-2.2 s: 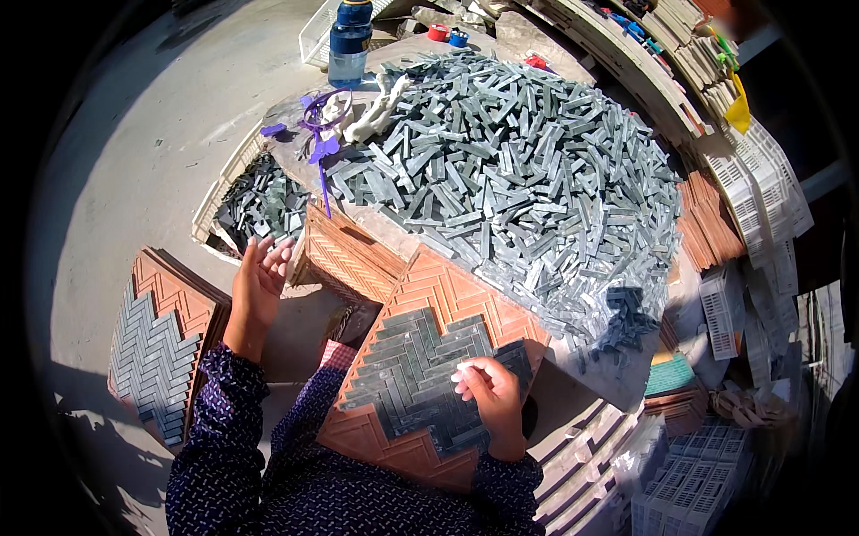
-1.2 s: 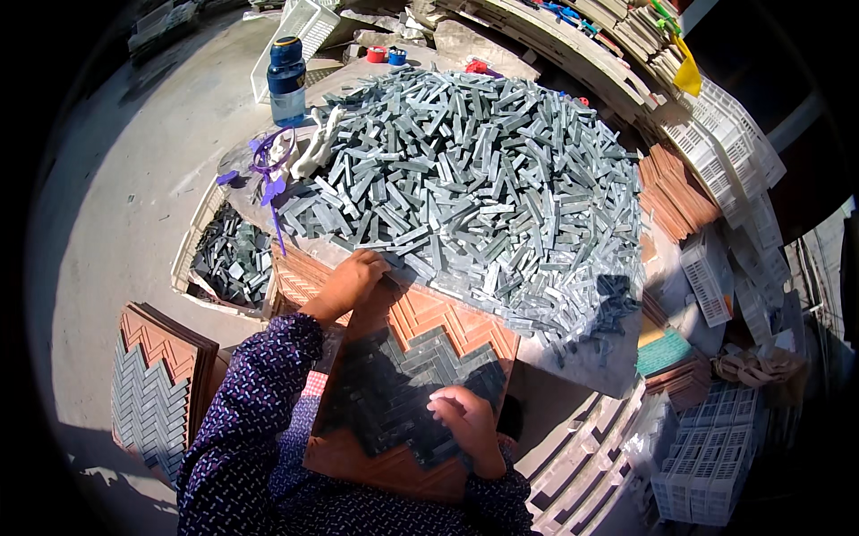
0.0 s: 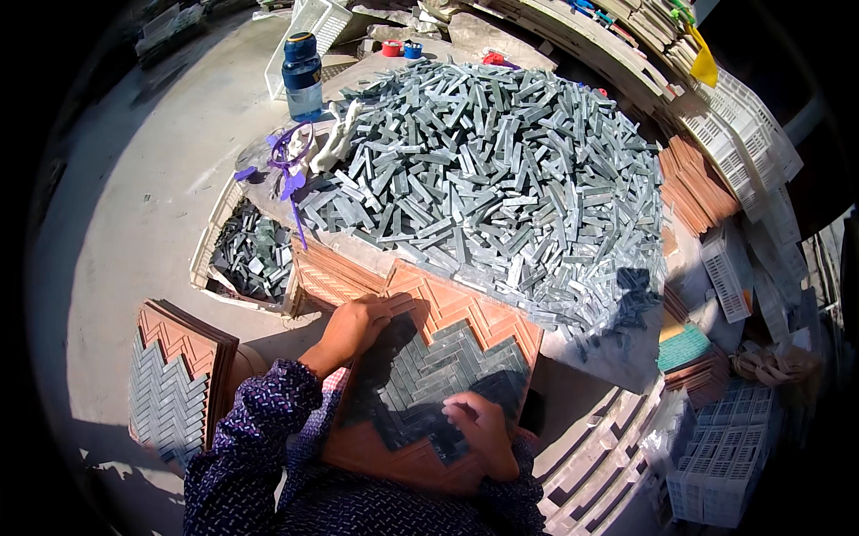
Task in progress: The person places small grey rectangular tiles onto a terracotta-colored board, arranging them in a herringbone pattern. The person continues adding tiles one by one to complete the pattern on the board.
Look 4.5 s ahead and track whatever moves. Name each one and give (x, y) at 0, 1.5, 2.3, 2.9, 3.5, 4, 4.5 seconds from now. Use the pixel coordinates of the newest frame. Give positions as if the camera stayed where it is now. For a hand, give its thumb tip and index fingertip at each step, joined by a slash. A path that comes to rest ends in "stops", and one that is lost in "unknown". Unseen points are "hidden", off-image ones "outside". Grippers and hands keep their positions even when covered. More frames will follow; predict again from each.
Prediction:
small grey rectangular tile: (400, 307) (387, 270) (396, 304) stops
small grey rectangular tile: hidden hidden hidden (336, 213) (413, 288) (417, 319) (418, 320)
left hand: (385, 322)/(383, 317) (364, 275)/(369, 280) (380, 309)/(373, 310) (342, 225)/(336, 214) (398, 289)/(398, 281) (408, 319)/(412, 306) (397, 309)/(405, 292)

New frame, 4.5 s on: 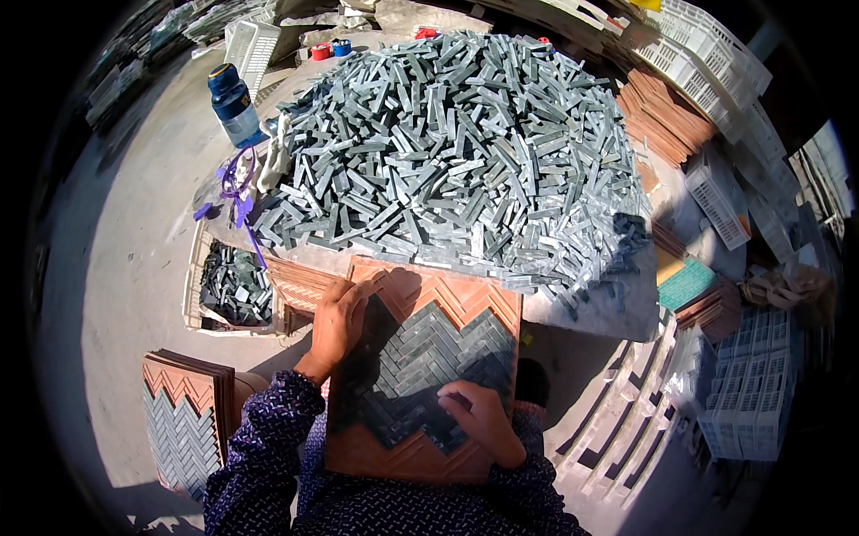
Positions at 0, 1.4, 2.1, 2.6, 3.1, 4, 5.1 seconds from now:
empty terracotta herringbone mould board: (301, 289) (301, 289) (301, 289) (312, 292) (316, 295) (285, 314) (181, 260)
left hand: (368, 306)/(372, 287) (391, 414)/(392, 362) (298, 343)/(290, 324) (338, 316)/(336, 294) (334, 315)/(333, 317) (287, 295)/(283, 294) (113, 254)/(112, 247)
right hand: (441, 401)/(443, 393) (508, 353)/(519, 324) (534, 366)/(537, 347) (537, 372)/(538, 359) (538, 377)/(540, 364) (558, 372)/(559, 356) (484, 341)/(454, 341)

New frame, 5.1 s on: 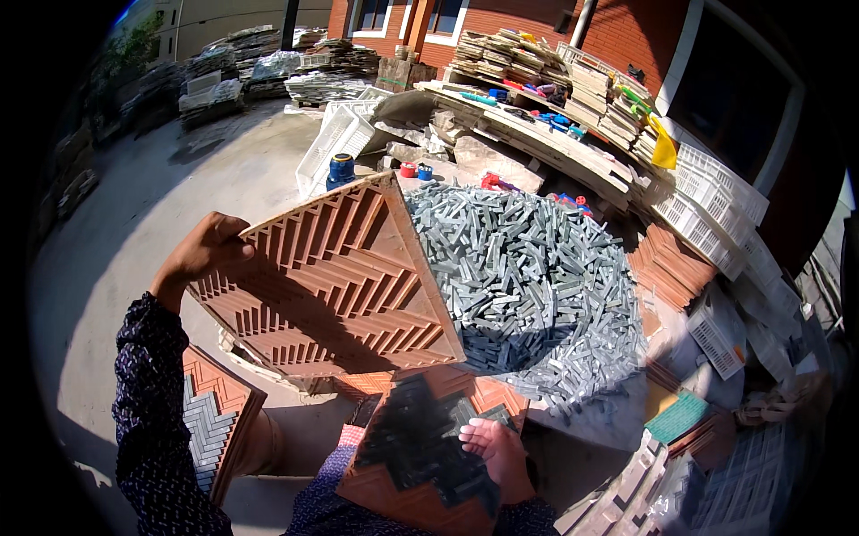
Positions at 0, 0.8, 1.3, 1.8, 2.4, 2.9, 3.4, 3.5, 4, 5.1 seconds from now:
terracotta board with grey herringbone tiles: (432, 446) (425, 488) (417, 512) (417, 512) (417, 512) hidden hidden hidden hidden hidden
empty terracotta herringbone mould board: (336, 288) (438, 334) (426, 372) (502, 328) (471, 390) (433, 449) (439, 451) (441, 450) (436, 448) (440, 429)
left hand: (252, 253)/(248, 247) (367, 275)/(365, 284) (377, 297)/(380, 308) (416, 286)/(418, 295) (398, 321)/(421, 312) (352, 438)/(356, 404) (359, 429)/(367, 402) (360, 432)/(368, 405) (359, 432)/(366, 432) (363, 415)/(362, 427)
right hand: (495, 421)/(471, 421) (494, 424)/(466, 424) (510, 431)/(503, 422) (581, 416)/(541, 405) (568, 433)/(583, 401) (494, 494)/(506, 472) (504, 483)/(515, 461) (505, 482)/(519, 459) (494, 481)/(511, 466) (493, 464)/(506, 445)

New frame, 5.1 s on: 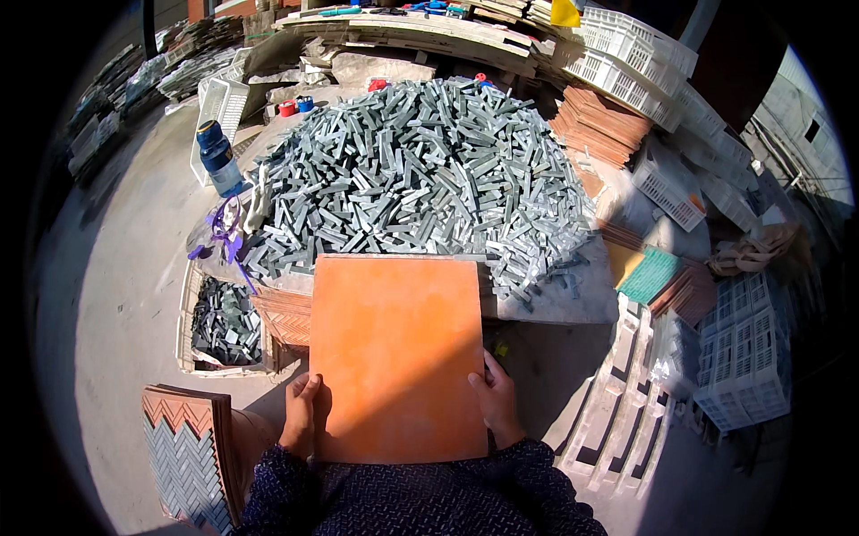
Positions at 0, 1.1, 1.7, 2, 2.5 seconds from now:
left hand: (317, 374)/(322, 388) (337, 288)/(337, 263) (338, 303)/(337, 276) (329, 296)/(330, 275) (337, 297)/(332, 275)
right hand: (470, 377)/(477, 352) (440, 281)/(443, 263) (444, 296)/(447, 275) (451, 290)/(455, 271) (458, 288)/(461, 277)

